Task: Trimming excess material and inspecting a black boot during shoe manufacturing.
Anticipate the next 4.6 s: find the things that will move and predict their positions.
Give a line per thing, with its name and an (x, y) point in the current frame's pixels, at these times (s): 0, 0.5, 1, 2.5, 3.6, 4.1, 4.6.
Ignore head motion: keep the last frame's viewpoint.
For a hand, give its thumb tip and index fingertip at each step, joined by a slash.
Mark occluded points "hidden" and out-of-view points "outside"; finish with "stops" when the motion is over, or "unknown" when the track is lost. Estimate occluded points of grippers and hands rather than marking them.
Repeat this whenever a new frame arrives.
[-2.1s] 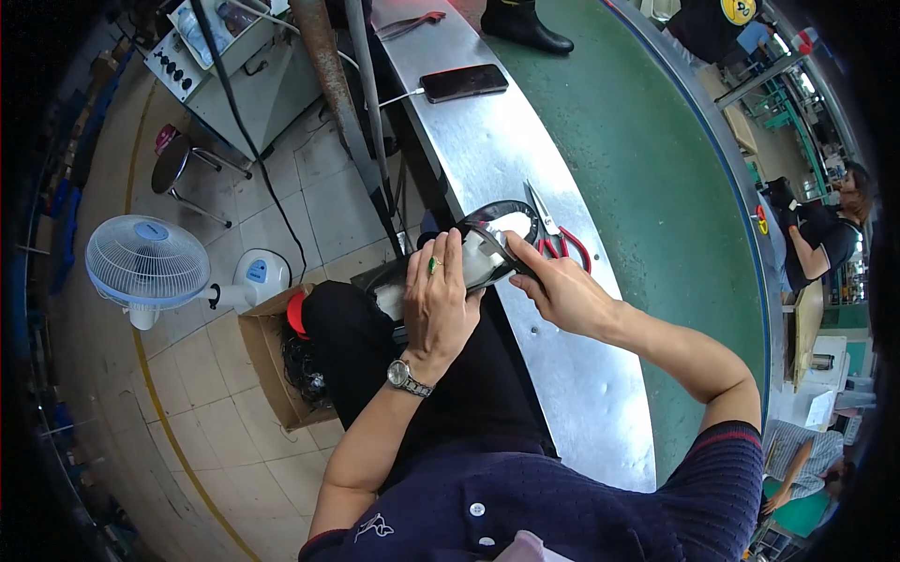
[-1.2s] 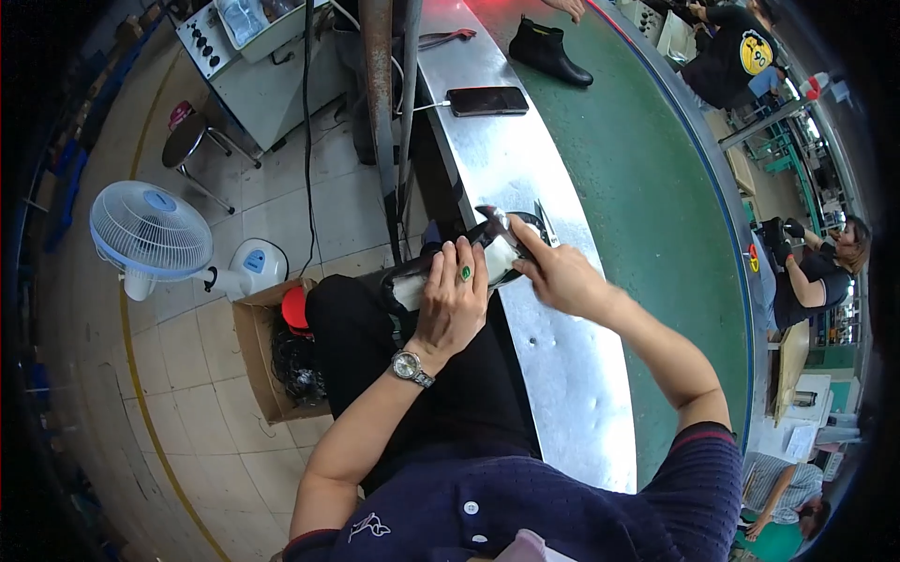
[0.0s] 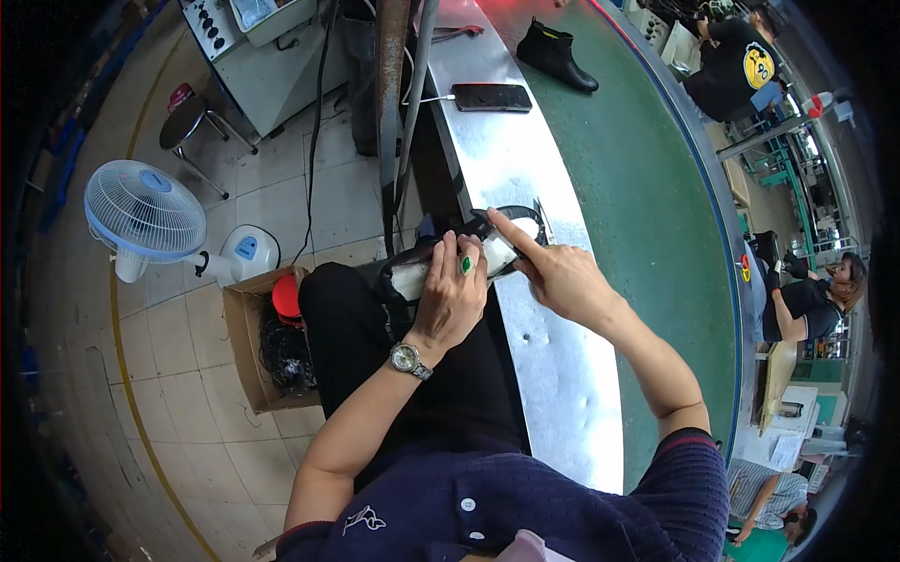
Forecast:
black leather ankle boot: (461, 256) (462, 255) (459, 255) (460, 254) (458, 319) (395, 350) (412, 348)
green-handled lasting pliers: (515, 250) (510, 254) (498, 251) (463, 269) (516, 300) (436, 336) (435, 379)
left hand: (478, 271)/(472, 240) (478, 275)/(472, 243) (456, 282)/(447, 237) (428, 297)/(417, 248) (430, 358)/(364, 275) (370, 359)/(361, 354) (394, 376)/(377, 367)
right hand: (524, 264)/(500, 207) (512, 270)/(493, 209) (510, 268)/(487, 205) (472, 286)/(449, 222) (516, 318)/(506, 268) (451, 360)/(426, 307) (459, 399)/(408, 353)

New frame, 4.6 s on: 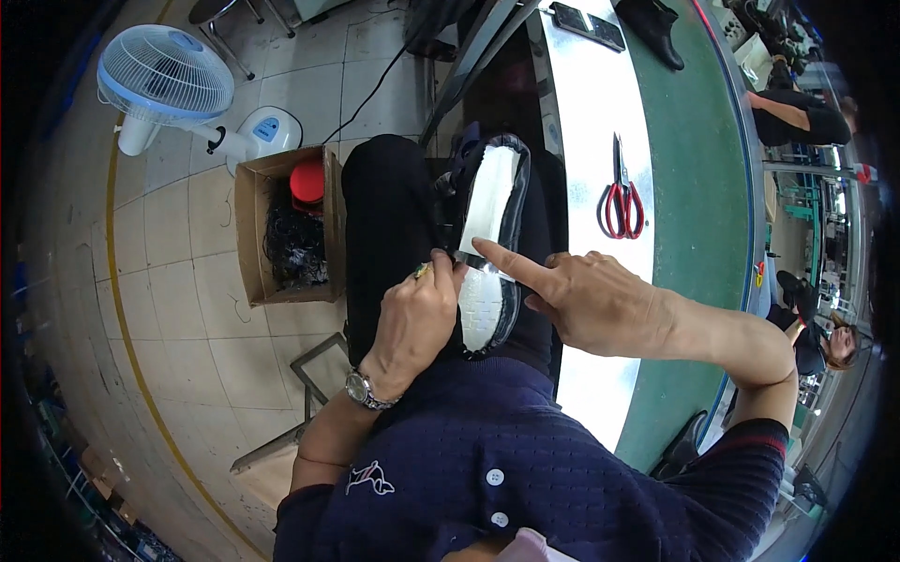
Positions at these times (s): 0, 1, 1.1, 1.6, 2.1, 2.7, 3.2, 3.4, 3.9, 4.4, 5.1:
green-handled lasting pliers: (517, 278) (523, 223) (519, 181) (516, 178) (523, 213) (516, 247) (537, 281) (536, 271) (511, 265) (515, 264) (511, 317)
left hand: (460, 270)/(438, 257) (481, 219)/(480, 196) (488, 215)/(489, 188) (481, 214)/(476, 182) (482, 231)/(474, 194) (480, 264)/(470, 211) (437, 248)/(461, 221) (454, 251)/(458, 216) (479, 284)/(447, 221) (444, 269)/(472, 247) (482, 322)/(480, 286)
right hand: (537, 307)/(491, 243) (553, 250)/(500, 182) (525, 202)/(480, 143) (526, 199)/(490, 140) (519, 229)/(488, 171) (522, 263)/(487, 205) (556, 278)/(480, 287) (556, 259)/(485, 278) (520, 280)/(471, 238) (519, 277)/(482, 217) (514, 333)/(453, 337)

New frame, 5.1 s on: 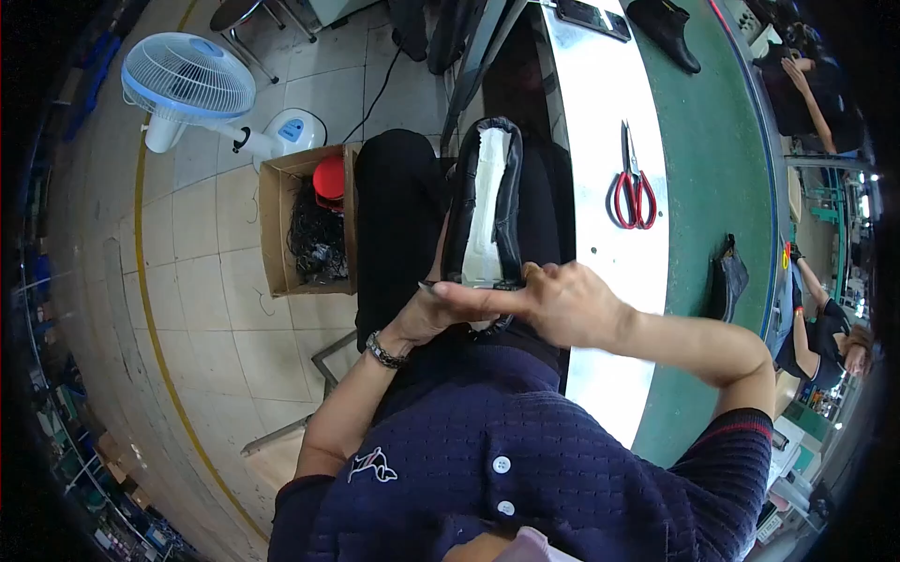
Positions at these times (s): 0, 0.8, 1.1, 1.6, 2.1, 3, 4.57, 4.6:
black leather ankle boot: (484, 225) (489, 226) (491, 225) (493, 232) (497, 231) (494, 211) (492, 253) (491, 253)
green-handled lasting pliers: (506, 298) (550, 183) (620, 206) (574, 242) (611, 173) (617, 240) (556, 331) (557, 331)
left hand: (485, 308)/(485, 273) (502, 262)/(468, 185) (522, 271)/(445, 166) (519, 309)/(479, 214) (513, 310)/(479, 211) (506, 280)/(471, 175) (497, 210)/(486, 205) (498, 213)/(487, 206)
right hand: (512, 317)/(444, 314) (551, 207)/(500, 144) (615, 246)/(627, 164) (572, 272)/(561, 186) (569, 213)/(575, 129) (611, 245)/(590, 226) (515, 334)/(520, 345) (517, 337)/(525, 351)

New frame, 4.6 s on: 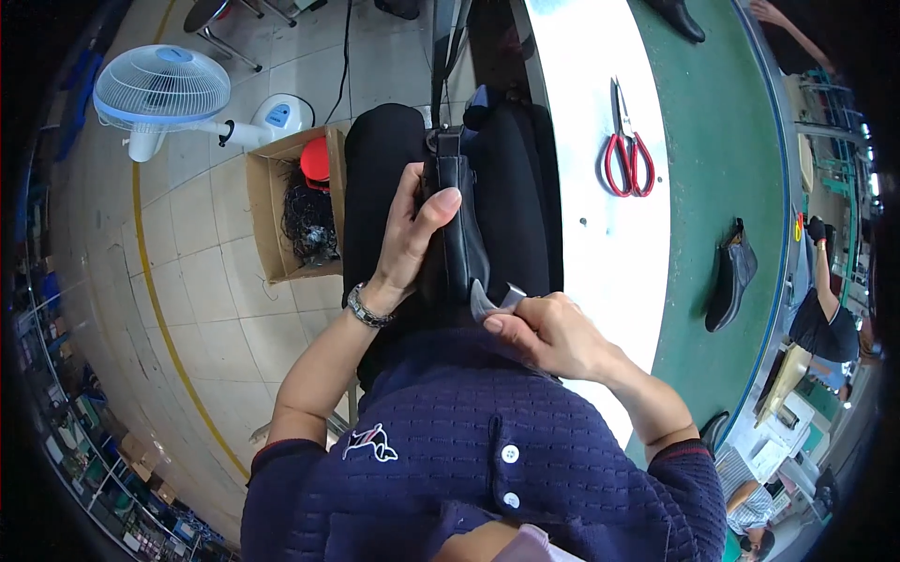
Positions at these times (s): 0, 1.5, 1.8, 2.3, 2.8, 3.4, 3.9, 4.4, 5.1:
black leather ankle boot: (456, 232) (463, 252) (472, 253) (473, 242) (472, 235) (478, 226) (491, 293) (569, 283) (624, 301)
green-handled lasting pliers: (530, 318) (545, 300) (538, 275) (545, 247) (562, 222) (589, 253) (601, 253) stops
left hand: (457, 188)/(451, 180) (469, 211)/(459, 194) (472, 214)/(465, 199) (467, 198)/(463, 200) (469, 194)/(471, 192) (465, 170)/(460, 187) (447, 193)/(499, 220) (458, 163)/(501, 169) (594, 368)/(634, 316)
right hand: (489, 323)/(504, 335) (501, 293)/(541, 318) (502, 254)/(530, 300) (510, 221)/(536, 263) (510, 197)/(546, 236) (580, 255)/(586, 223) (500, 335)/(519, 259) (575, 368)/(612, 331) (694, 210)/(668, 187)

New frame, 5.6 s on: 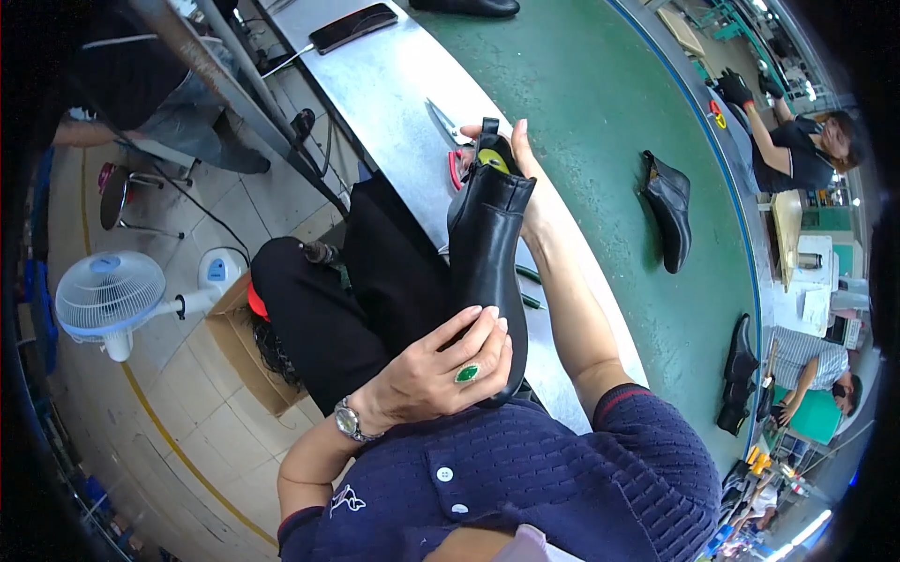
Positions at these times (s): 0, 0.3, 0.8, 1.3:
black leather ankle boot: (485, 267) (524, 245) (597, 156) (597, 150)
left hand: (489, 360)/(499, 348) (509, 346)/(532, 330) (426, 309)/(431, 277) (400, 313)/(399, 292)
right hand: (527, 120)/(468, 133) (551, 118)/(518, 130) (670, 95)/(651, 98) (653, 85)/(650, 88)

